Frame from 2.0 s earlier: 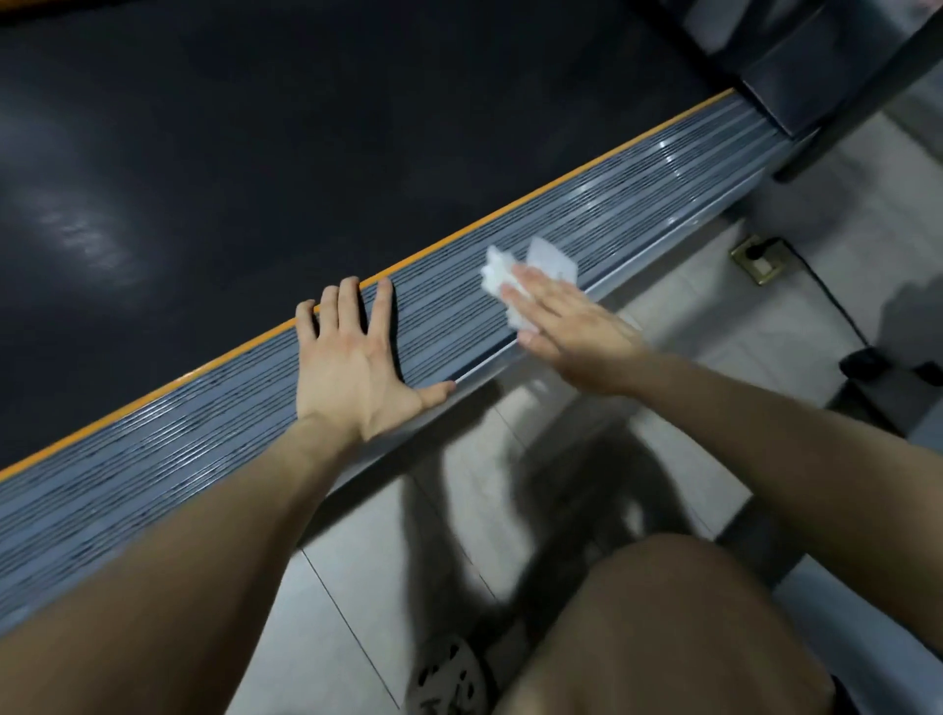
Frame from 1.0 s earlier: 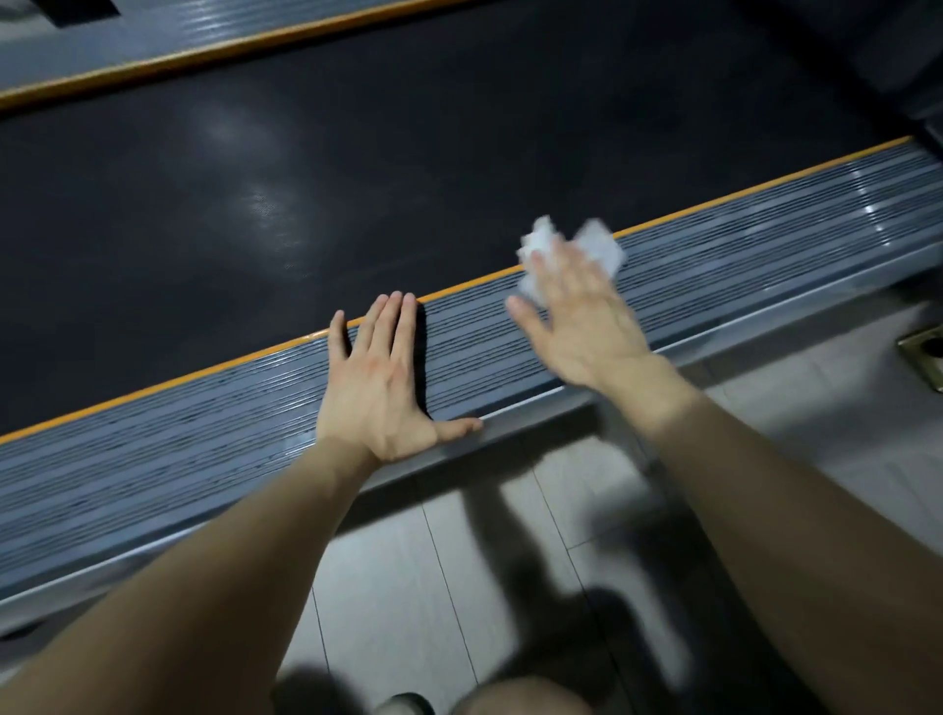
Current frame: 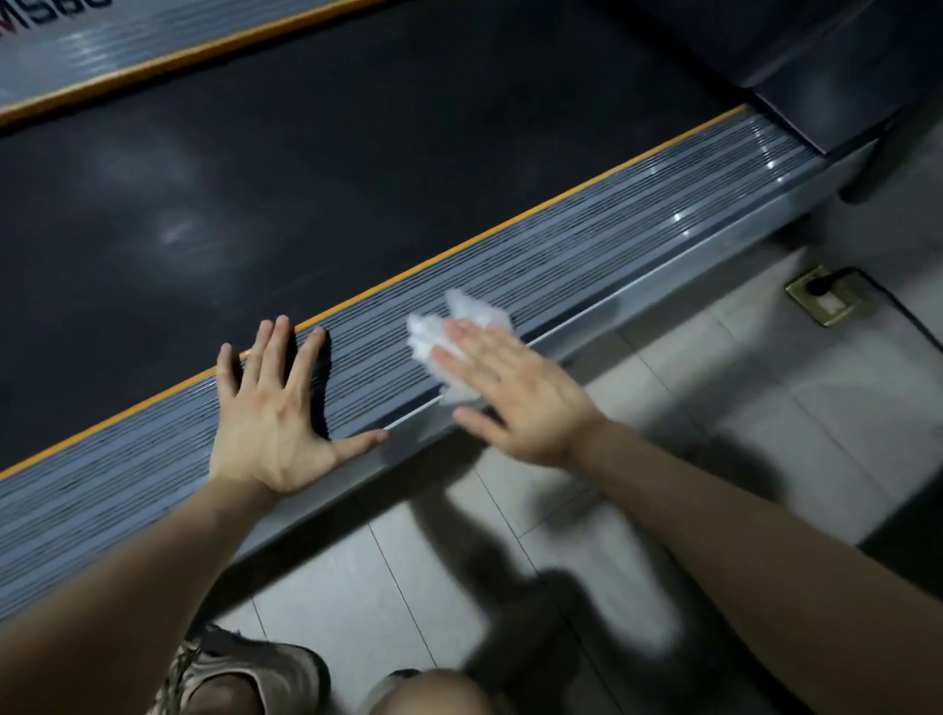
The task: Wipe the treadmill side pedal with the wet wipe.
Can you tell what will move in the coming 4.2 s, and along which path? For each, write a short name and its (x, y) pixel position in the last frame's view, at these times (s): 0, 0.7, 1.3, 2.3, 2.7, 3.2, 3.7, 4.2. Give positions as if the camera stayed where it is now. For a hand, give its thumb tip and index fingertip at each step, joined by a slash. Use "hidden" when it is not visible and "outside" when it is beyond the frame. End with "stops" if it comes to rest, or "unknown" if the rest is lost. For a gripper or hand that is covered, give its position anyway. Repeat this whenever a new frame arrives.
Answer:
white wet wipe: (455, 339) (599, 244) (542, 221) (682, 218) (603, 257) (669, 199) (697, 143) (667, 162)
left hand: (391, 425)/(317, 325) (510, 363)/(448, 260) (510, 360)/(436, 258) (566, 328)/(514, 237) (565, 325)/(510, 245) (632, 293)/(538, 195) (633, 283)/(533, 207) (636, 285)/(543, 209)
right hand: (452, 407)/(441, 338) (580, 268)/(572, 230) (533, 256)/(508, 224) (658, 238)/(652, 206) (593, 297)/(580, 258) (662, 225)/(637, 197) (677, 152)/(662, 136) (643, 188)/(621, 167)

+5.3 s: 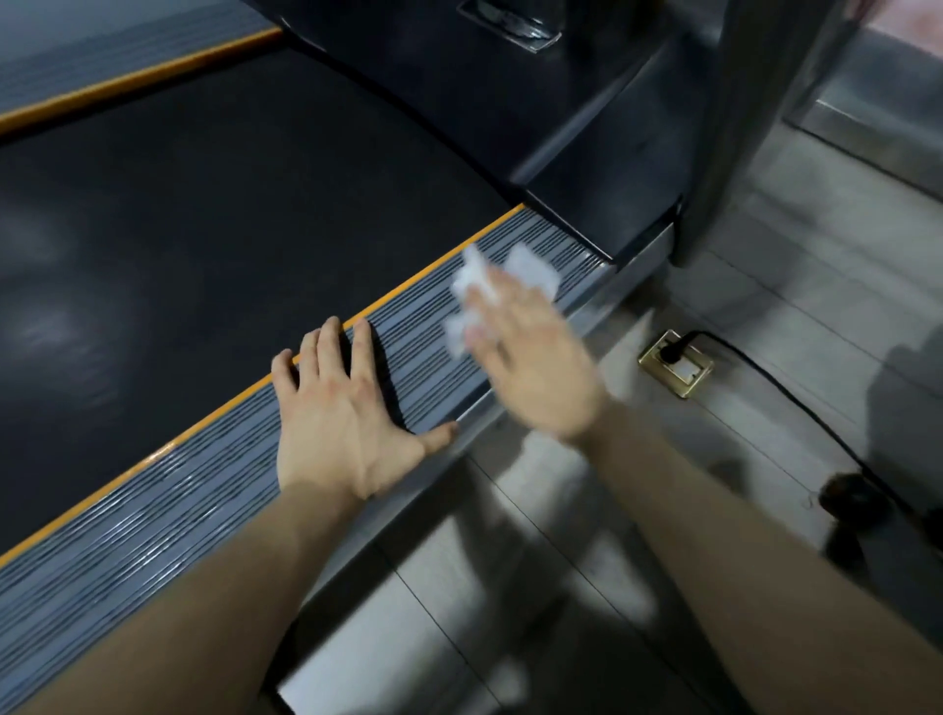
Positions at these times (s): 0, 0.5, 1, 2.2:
white wet wipe: (498, 290) (471, 362) (503, 396) (556, 468)
left hand: (465, 414)/(358, 320) (465, 402)/(358, 319) (468, 413)/(358, 316) (542, 379)/(513, 294)
right hand: (466, 321)/(461, 287) (445, 402)/(458, 347) (478, 411)/(494, 392) (574, 468)/(564, 468)

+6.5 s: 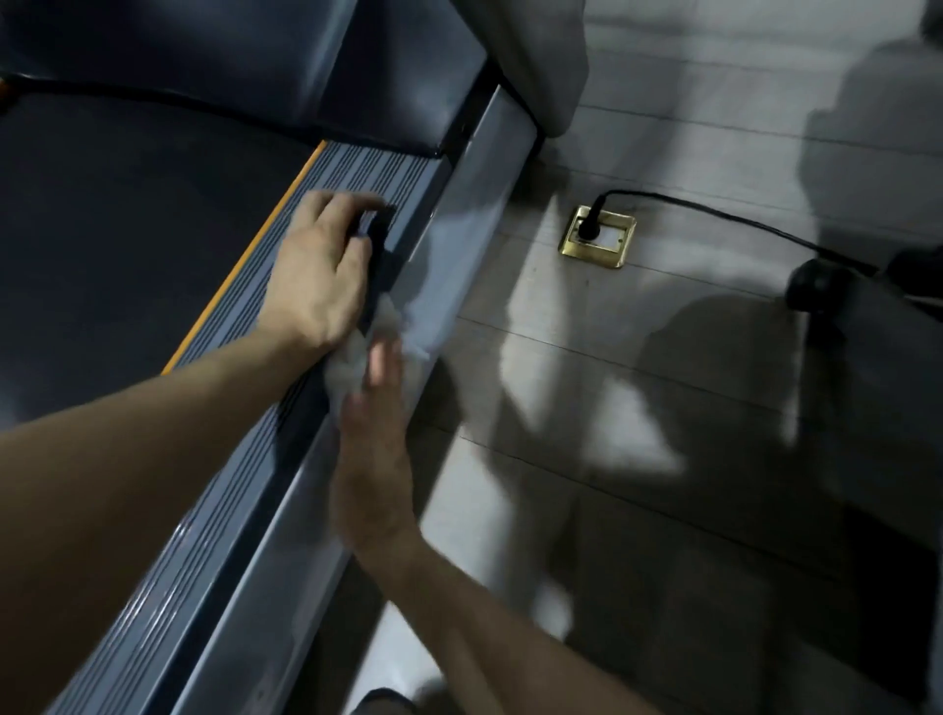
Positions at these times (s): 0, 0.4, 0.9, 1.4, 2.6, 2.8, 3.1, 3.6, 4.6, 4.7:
white wet wipe: (374, 354) (427, 339) (428, 342) (374, 409) (313, 629) (300, 612) (321, 638) (252, 591) outside outside
left hand: (359, 240)/(383, 208) (282, 372)/(302, 317) (278, 366)/(298, 312) (281, 365)/(301, 311) (128, 711)/(127, 620) (129, 708)/(127, 618) (125, 708)/(129, 614) outside/(131, 623) (103, 712)/(127, 619) (87, 710)/(124, 616)
right hand: (359, 381)/(382, 337) (414, 352)/(434, 326) (420, 353)/(430, 335) (358, 446)/(390, 400) (279, 653)/(310, 601) (274, 652)/(308, 581) (321, 657)/(322, 636) (231, 610)/(265, 588) outside/(284, 709) outside

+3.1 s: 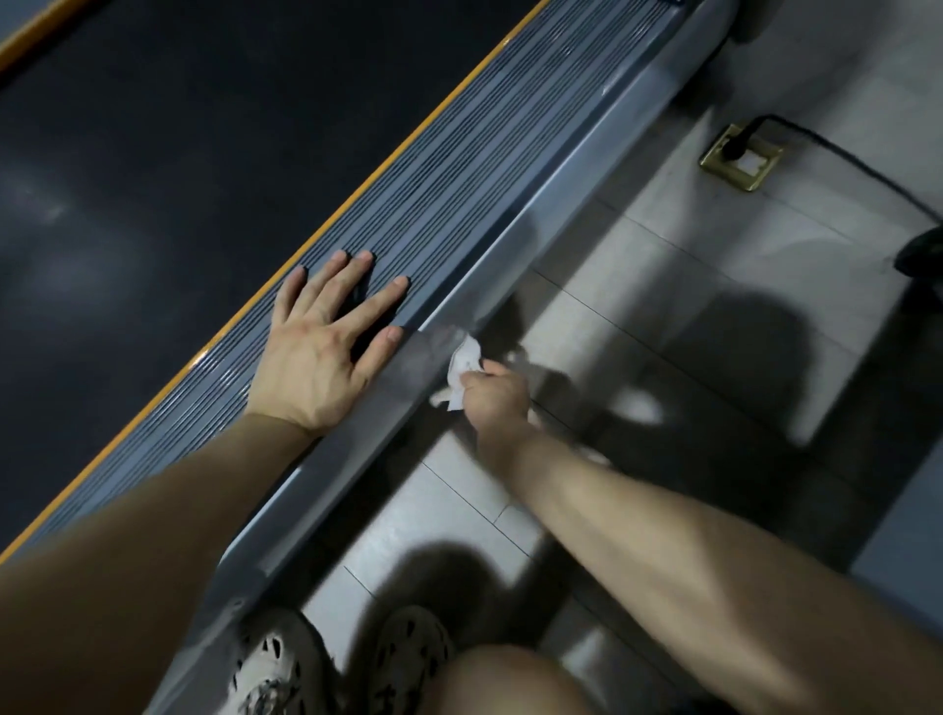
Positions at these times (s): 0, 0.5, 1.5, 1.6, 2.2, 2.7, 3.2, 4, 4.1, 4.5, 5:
white wet wipe: (461, 372) (464, 292) (423, 414) (414, 370) (364, 427) (364, 474) (314, 532) (273, 541) (245, 559) (299, 586) (187, 628)
left hand: (390, 323)/(395, 272) (393, 324)/(398, 276) (382, 317)/(397, 272) (370, 315)/(392, 272) (233, 476)/(247, 415) (234, 475)/(248, 415) (217, 498)/(237, 431) (90, 711)/(72, 609) (90, 713)/(72, 612) outside/(59, 603) outside
right hand: (462, 381)/(458, 373) (460, 292)/(463, 301) (404, 426)/(424, 409) (380, 414)/(416, 387) (330, 458)/(378, 416) (325, 498)/(359, 465) (286, 537)/(319, 506) (247, 567)/(293, 517) (221, 590)/(247, 537) (300, 596)/(305, 547) (181, 646)/(184, 619)

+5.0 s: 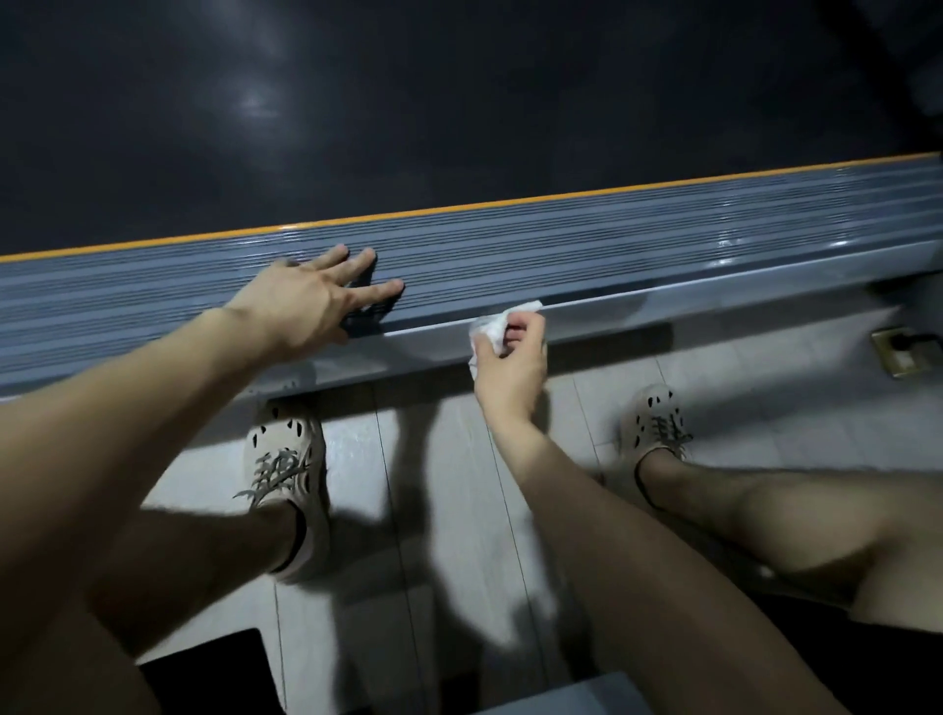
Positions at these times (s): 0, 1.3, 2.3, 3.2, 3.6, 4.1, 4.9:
white wet wipe: (498, 332) (445, 343) (393, 395) (43, 451) outside outside outside
left hand: (357, 331)/(408, 266) (369, 311)/(406, 293) (384, 406)/(377, 385) (44, 459)/(14, 472) outside outside outside
right hand: (481, 339)/(505, 325) (497, 331)/(482, 341) (481, 373)/(458, 323) (83, 425)/(15, 377) outside outside outside

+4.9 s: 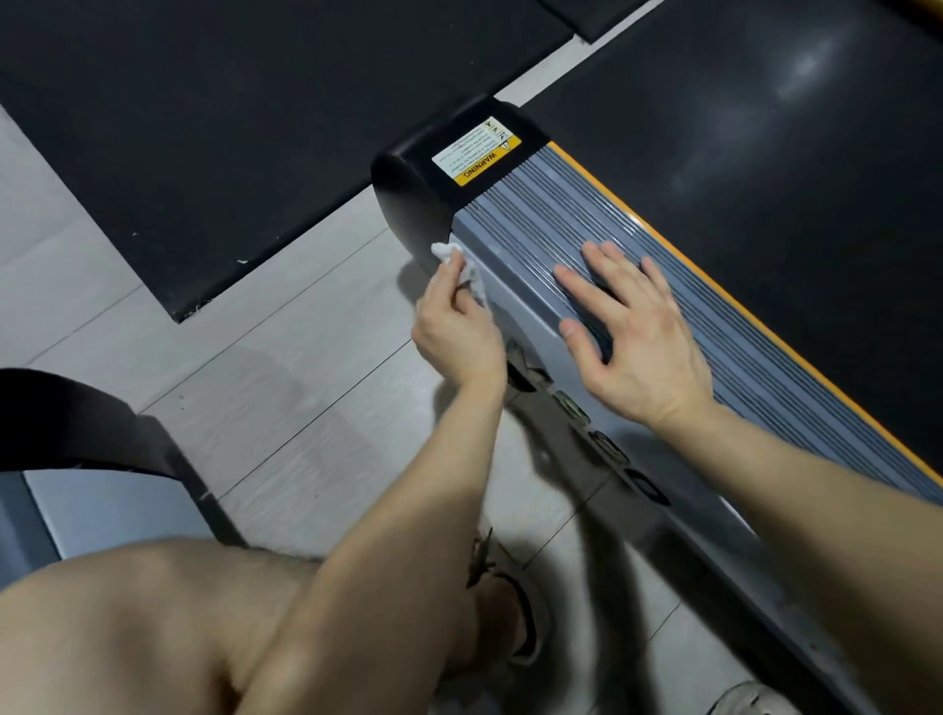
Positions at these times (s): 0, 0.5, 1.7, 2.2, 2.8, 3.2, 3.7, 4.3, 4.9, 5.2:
white wet wipe: (458, 270) (484, 336) (489, 311) (552, 386) (626, 459) (543, 373) (551, 361) (615, 462) (704, 567) (684, 546)
left hand: (456, 299)/(450, 255) (471, 354)/(483, 325) (479, 338)/(494, 317) (541, 404)/(559, 384) (605, 467)/(629, 448) (531, 394)/(546, 366) (534, 380)/(553, 359) (600, 473)/(608, 458) (684, 580)/(687, 555) (662, 556)/(665, 526)
right hand: (572, 315)/(568, 260) (569, 317)/(565, 261) (572, 317)/(563, 261) (627, 358)/(628, 300) (703, 426)/(689, 362) (701, 431)/(685, 367) (705, 428)/(682, 367) (832, 532)/(842, 458) (849, 528)/(839, 465) (895, 538)/(856, 527)

